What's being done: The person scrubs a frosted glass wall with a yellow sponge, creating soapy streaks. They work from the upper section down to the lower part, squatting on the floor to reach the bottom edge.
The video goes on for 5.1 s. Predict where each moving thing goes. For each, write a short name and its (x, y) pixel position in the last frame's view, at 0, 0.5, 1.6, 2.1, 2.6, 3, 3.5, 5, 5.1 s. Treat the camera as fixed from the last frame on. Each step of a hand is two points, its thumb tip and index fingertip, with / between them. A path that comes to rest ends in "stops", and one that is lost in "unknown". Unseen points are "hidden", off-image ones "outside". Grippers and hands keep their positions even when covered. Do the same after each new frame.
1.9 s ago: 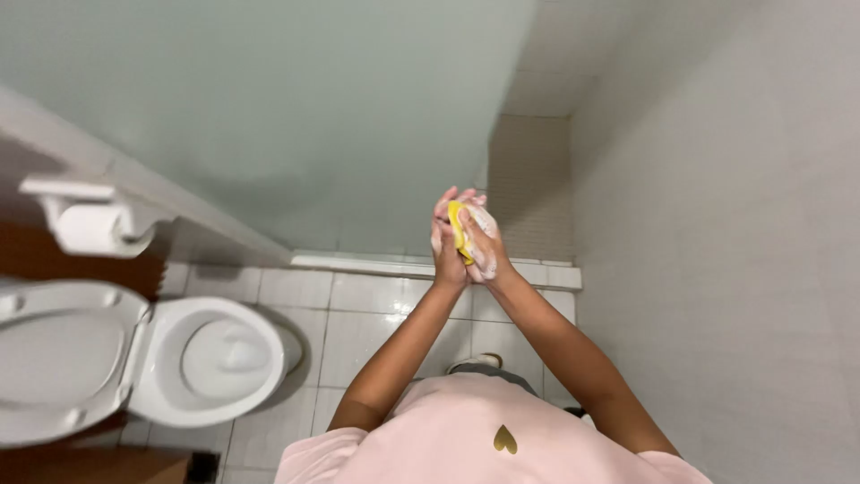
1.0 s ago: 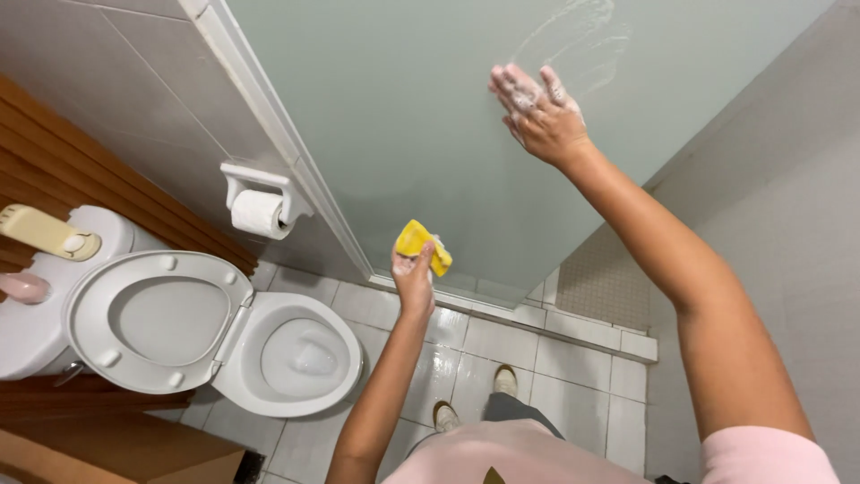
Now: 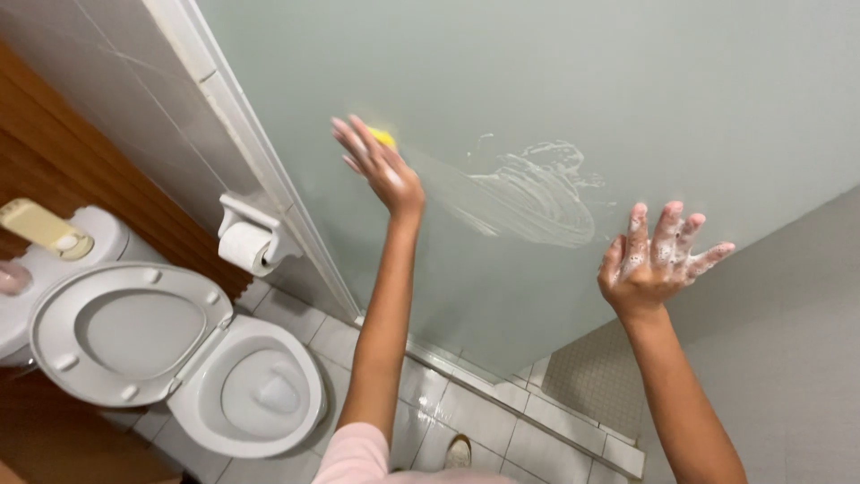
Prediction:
yellow sponge: (379, 141) (422, 164) (375, 108) (397, 82) (307, 23) (310, 21) (315, 29) (601, 221) (637, 237)
left hand: (405, 154)/(371, 133) (452, 183)/(424, 157) (379, 123)/(343, 100) (395, 87)/(386, 48) (309, 36)/outside (307, 31)/outside (305, 36)/(304, 2) (395, 137)/(388, 101) (388, 138)/(374, 102)
right hand: (625, 238)/(642, 207) (638, 236)/(657, 202) (573, 204)/(609, 181) (543, 207)/(569, 178) (556, 206)/(584, 178) (555, 204)/(582, 177) (542, 210)/(564, 189) (605, 245)/(617, 227) (603, 238)/(665, 254)

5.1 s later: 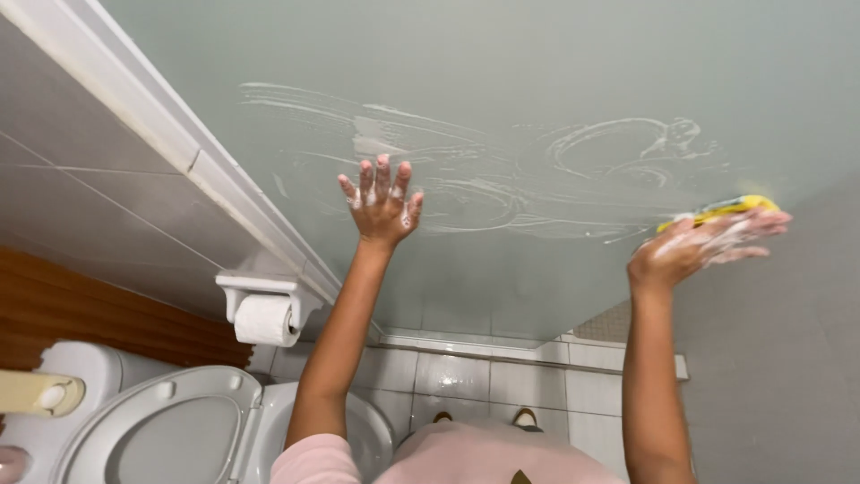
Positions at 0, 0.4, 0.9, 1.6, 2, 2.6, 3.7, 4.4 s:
yellow sponge: (720, 211) (473, 192) (698, 226) (702, 202) (690, 198) (585, 214) (626, 197) (632, 121)
left hand: (422, 196)/(407, 169) (412, 202)/(398, 170) (401, 199)/(387, 165) (405, 197)/(392, 164) (395, 196)/(381, 163) (435, 187)/(401, 159) (557, 218)/(552, 192) (477, 195)/(463, 165)
right hand: (685, 221)/(754, 218) (454, 218)/(451, 195) (653, 240)/(700, 231) (663, 226)/(710, 209) (636, 219)/(677, 199) (577, 230)/(570, 221) (630, 219)/(617, 202) (603, 161)/(605, 121)

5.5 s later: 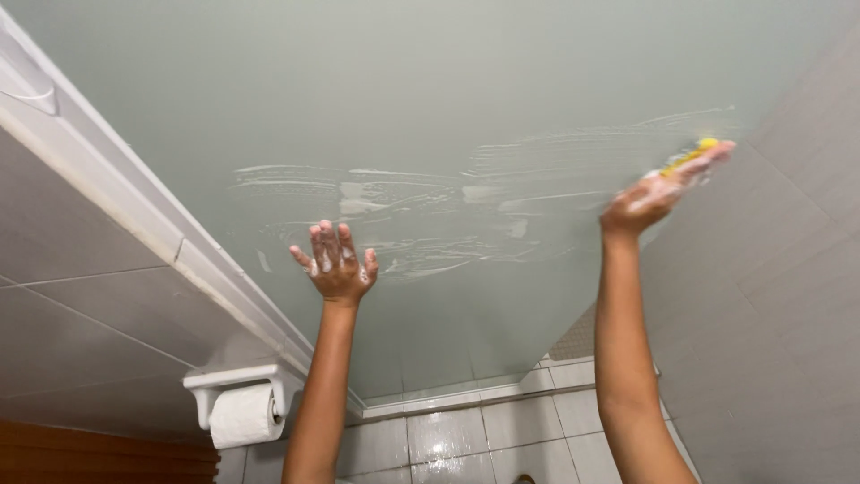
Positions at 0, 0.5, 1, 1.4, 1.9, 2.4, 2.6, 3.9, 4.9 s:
yellow sponge: (691, 156) (378, 164) (452, 185) (239, 178) (329, 185) (454, 199) (428, 211) (419, 227) (397, 234)
left hand: (369, 252)/(345, 225) (366, 249)/(344, 218) (446, 192)/(448, 171) (258, 192)/(226, 164) (329, 204)/(319, 172) (454, 218)/(472, 192) (428, 226)/(437, 206) (426, 240)/(439, 221) (407, 247)/(394, 227)
right hand: (655, 170)/(707, 147) (375, 200)/(366, 166) (488, 177)/(519, 139) (523, 175)/(543, 141) (520, 177)/(536, 141) (517, 176)/(523, 139) (529, 179)/(527, 144) (539, 184)/(534, 150) (578, 206)/(592, 176)

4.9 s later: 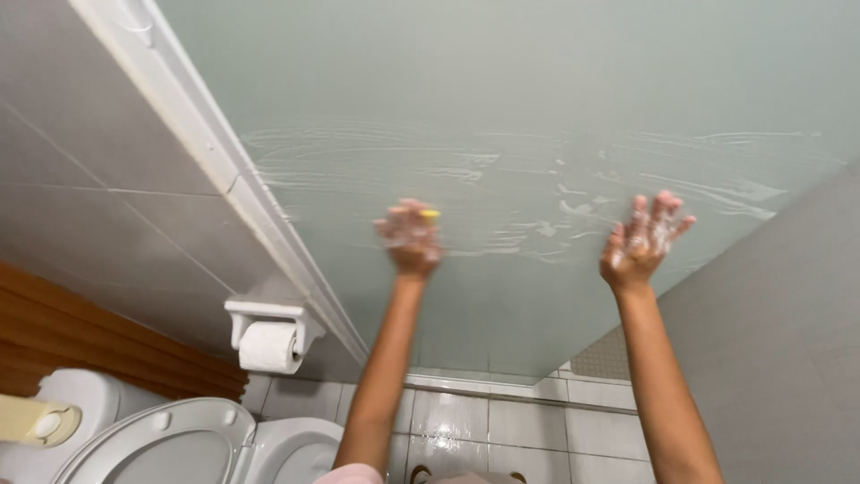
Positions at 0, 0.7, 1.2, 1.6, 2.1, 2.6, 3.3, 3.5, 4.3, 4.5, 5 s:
yellow sponge: (423, 215) (565, 229) (708, 253) (595, 213) (649, 166) (494, 174) (723, 249) (672, 245) (241, 145) (398, 165) (326, 202)
left hand: (432, 230)/(422, 208) (569, 248)/(575, 225) (708, 269)/(741, 252) (599, 232)/(609, 209) (634, 188)/(655, 163) (513, 191)/(489, 167) (707, 259)/(766, 253) (663, 259)/(710, 249) (266, 153)/(222, 129) (387, 184)/(385, 158) (334, 211)/(319, 186)
right hand: (617, 223)/(639, 193) (743, 274)/(780, 244) (761, 293)/(789, 266) (726, 286)/(755, 259) (700, 272)/(742, 248) (733, 286)/(763, 258) (784, 307)/(797, 273) (762, 304)/(779, 269) (523, 216)/(557, 183) (481, 208)/(507, 176) (502, 216)/(527, 188)

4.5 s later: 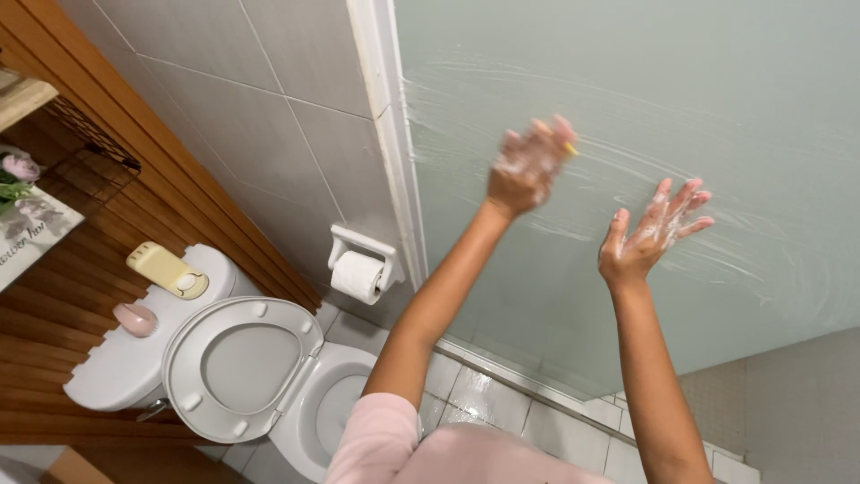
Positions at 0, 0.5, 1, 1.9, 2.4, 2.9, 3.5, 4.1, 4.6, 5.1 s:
yellow sponge: (558, 142) (470, 161) (443, 127) (598, 229) (598, 207) (820, 298) (740, 264) (660, 230) (441, 183) (553, 203)
left hand: (539, 159)/(549, 132) (473, 171)/(470, 145) (445, 141)/(439, 108) (578, 235)/(600, 221) (599, 223)/(591, 194) (834, 321)/outside (791, 307)/(839, 298) (665, 248)/(681, 224) (455, 193)/(431, 167) (568, 218)/(546, 190)
right hand: (628, 210)/(673, 184) (647, 224)/(690, 202) (646, 222)/(690, 202) (643, 238)/(671, 213) (679, 300)/(704, 276) (808, 354)/(854, 315) (772, 338)/(812, 302) (638, 280)/(661, 240) (624, 267)/(649, 234) (637, 294)/(645, 265)

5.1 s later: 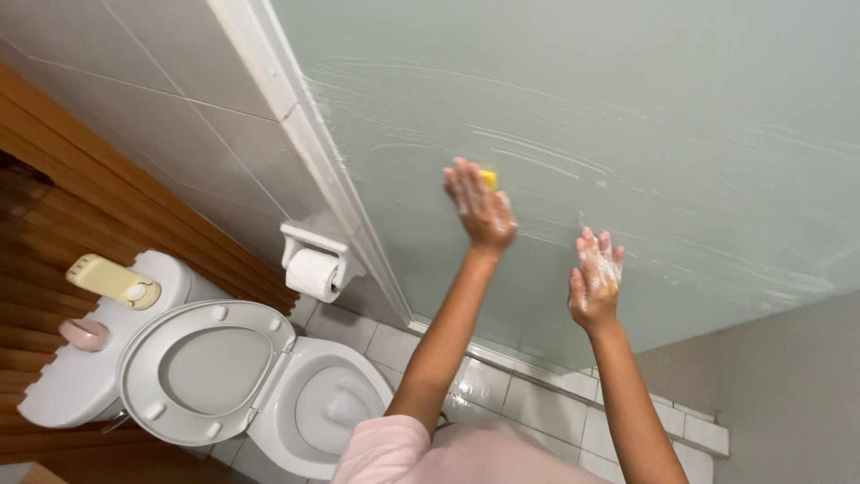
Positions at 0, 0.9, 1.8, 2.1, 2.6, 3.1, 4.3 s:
yellow sponge: (484, 180) (677, 253) (854, 279) (741, 321) (819, 323) hidden (759, 281)
left hand: (501, 195)/(475, 167) (654, 267)/(667, 252) (601, 255)/(626, 242) (609, 261)/(629, 244) (607, 262)/(628, 245) (609, 265)/(632, 249) (736, 324)/(775, 316)
right hand: (576, 268)/(582, 239) (652, 278)/(658, 266) (778, 298)/(837, 289) (707, 328)/(728, 311) (771, 319)/(838, 322) outside (776, 311)/(784, 293)

